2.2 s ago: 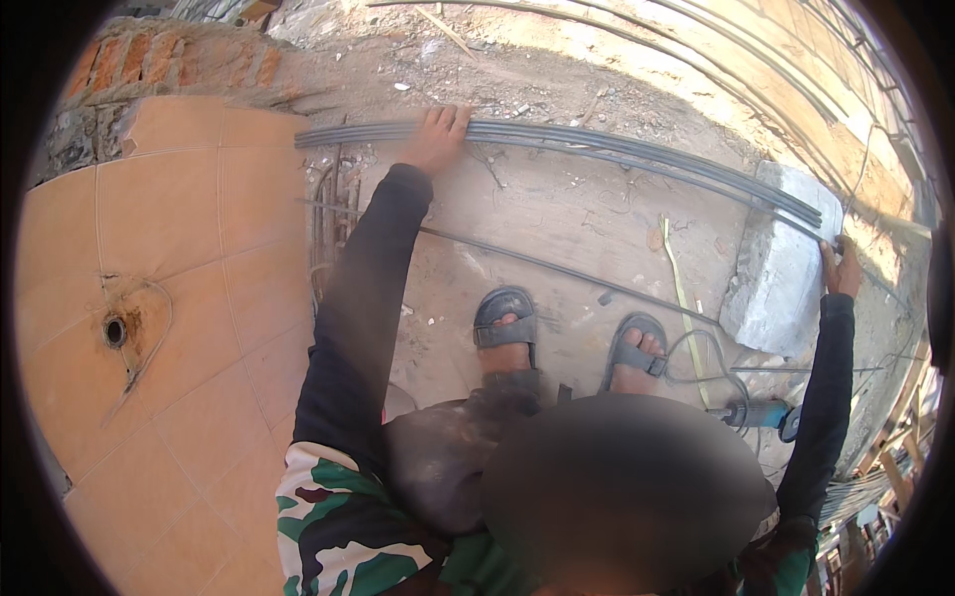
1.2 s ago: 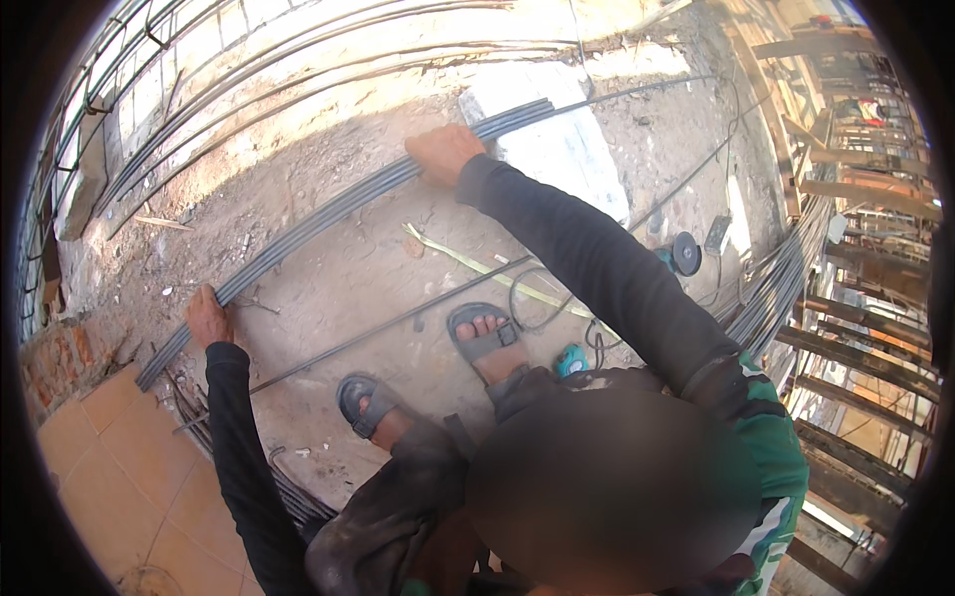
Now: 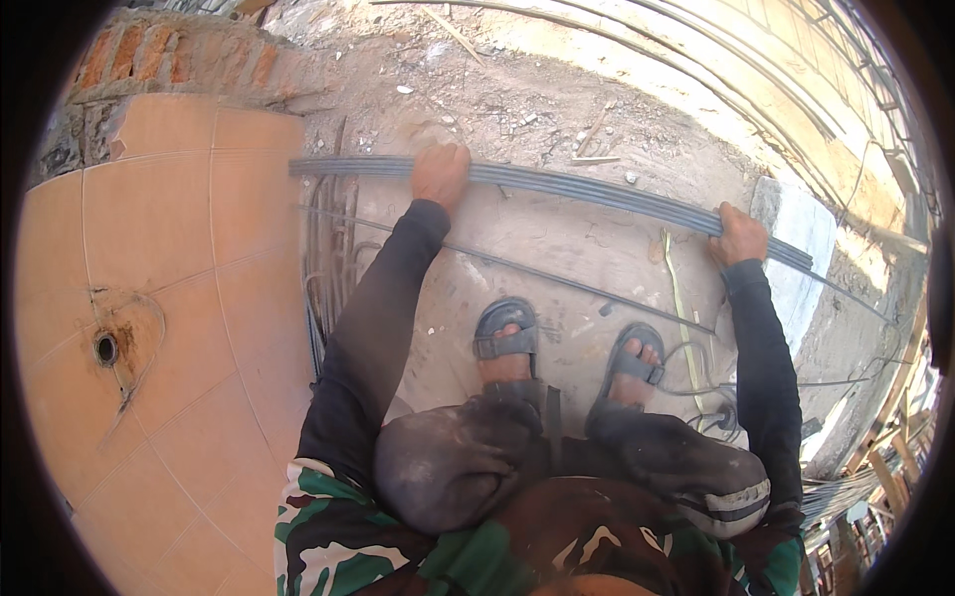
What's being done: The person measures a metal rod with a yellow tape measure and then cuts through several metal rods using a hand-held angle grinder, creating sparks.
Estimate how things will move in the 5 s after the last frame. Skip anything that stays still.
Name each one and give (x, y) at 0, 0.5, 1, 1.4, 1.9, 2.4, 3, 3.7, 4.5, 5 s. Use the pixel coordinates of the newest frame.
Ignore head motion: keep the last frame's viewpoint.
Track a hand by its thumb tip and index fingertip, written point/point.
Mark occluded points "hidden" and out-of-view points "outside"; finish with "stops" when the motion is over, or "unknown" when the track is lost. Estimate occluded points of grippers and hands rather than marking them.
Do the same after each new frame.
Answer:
bundle of steel rods: (567, 186) (604, 193) (635, 188) (640, 179) (638, 174) (633, 177) (644, 199) stops
teal angle grinder: (765, 416) (765, 416) (765, 416) (765, 416) (746, 406) (775, 453) (797, 454) (812, 420) (794, 399) (787, 397)
left hand: (459, 163)/(460, 162) (462, 175)/(462, 159) (586, 173)/(595, 166) (585, 175)/(584, 160) (574, 173)/(576, 159) (576, 173)/(581, 161) (644, 240)/(687, 199) (758, 430)/(793, 387) (730, 436)/(759, 392) (725, 436)/(751, 397)
right hand: (718, 228)/(724, 219) (699, 223)/(709, 216) (693, 222)/(701, 207) (780, 389)/(790, 394) (756, 396)/(738, 410) (779, 437)/(789, 451) (801, 440)/(814, 444) (825, 425)/(831, 424) (804, 433)/(800, 382) (796, 430)/(788, 385)

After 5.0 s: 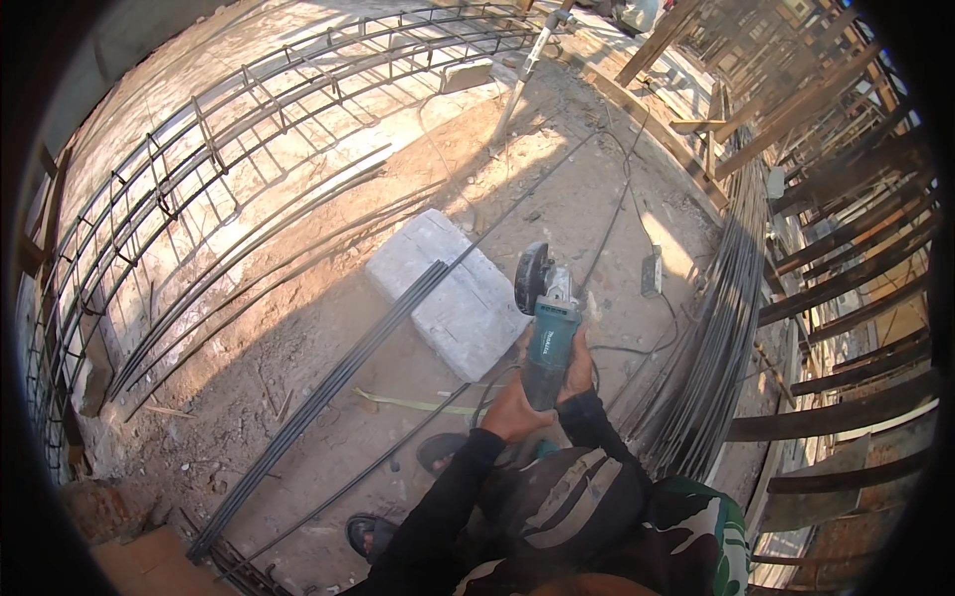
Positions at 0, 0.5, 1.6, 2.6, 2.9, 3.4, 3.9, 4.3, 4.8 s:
bundle of steel rods: (328, 387) (328, 387) (308, 414) (314, 410) (306, 415) stops
teal angle grinder: (551, 331) (555, 323) (511, 255) (506, 250) (508, 249) (519, 254) (521, 253) (514, 248) (521, 252)
left hand: (555, 412)/(535, 370) (563, 403)/(530, 376) (350, 344)/(346, 369) (348, 345)/(350, 368) (349, 342)/(352, 367) stops
right hand: (593, 324)/(539, 327) (574, 317)/(550, 321) (500, 271)/(512, 230) (498, 269)/(500, 219) (506, 270)/(504, 219) (517, 276)/(515, 230) (517, 274)/(518, 231) (511, 271)/(514, 228) (520, 273)/(519, 231)

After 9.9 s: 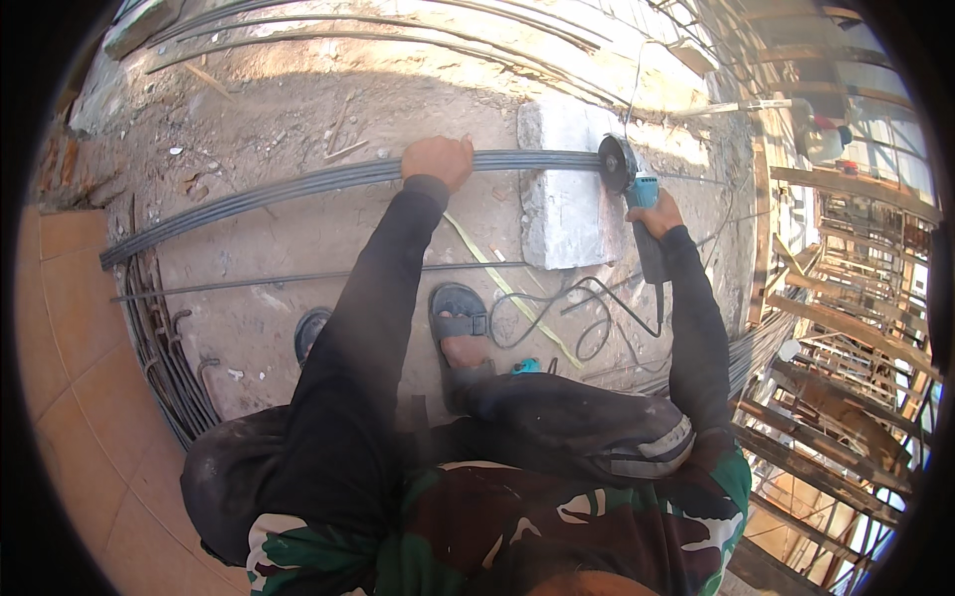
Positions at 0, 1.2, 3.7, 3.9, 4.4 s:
bundle of steel rods: (358, 174) (360, 176) (394, 164) (382, 162) (394, 165)
teal angle grinder: (642, 198) (659, 208) (609, 329) (604, 331) (605, 336)
left hand: (470, 140)/(447, 163) (469, 141)/(448, 164) (360, 197)/(374, 146) (361, 182)/(353, 156) (373, 178)/(359, 164)
right hand: (632, 215)/(640, 202) (647, 218)/(659, 208) (596, 320)/(588, 334) (591, 323)/(589, 341) (592, 327)/(587, 345)

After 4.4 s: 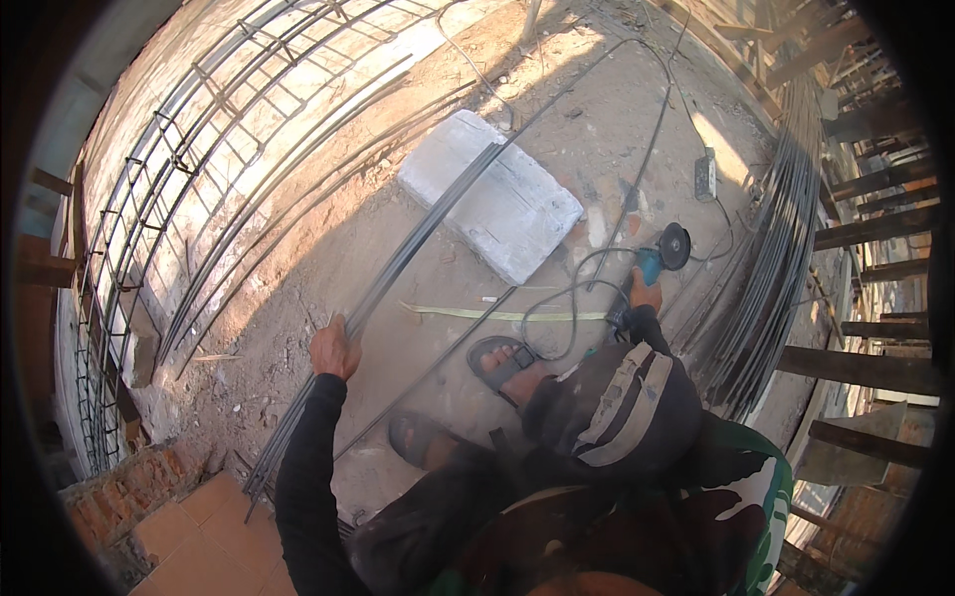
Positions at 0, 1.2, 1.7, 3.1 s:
bundle of steel rods: (363, 310) (419, 260) (403, 262) (359, 330)
left hand: (357, 331)/(342, 331) (426, 280)/(400, 277) (405, 284)/(389, 281) (335, 344)/(328, 351)
right hand: (633, 269)/(647, 284) (650, 278)/(650, 292) (658, 275)/(667, 288) (427, 272)/(430, 261)

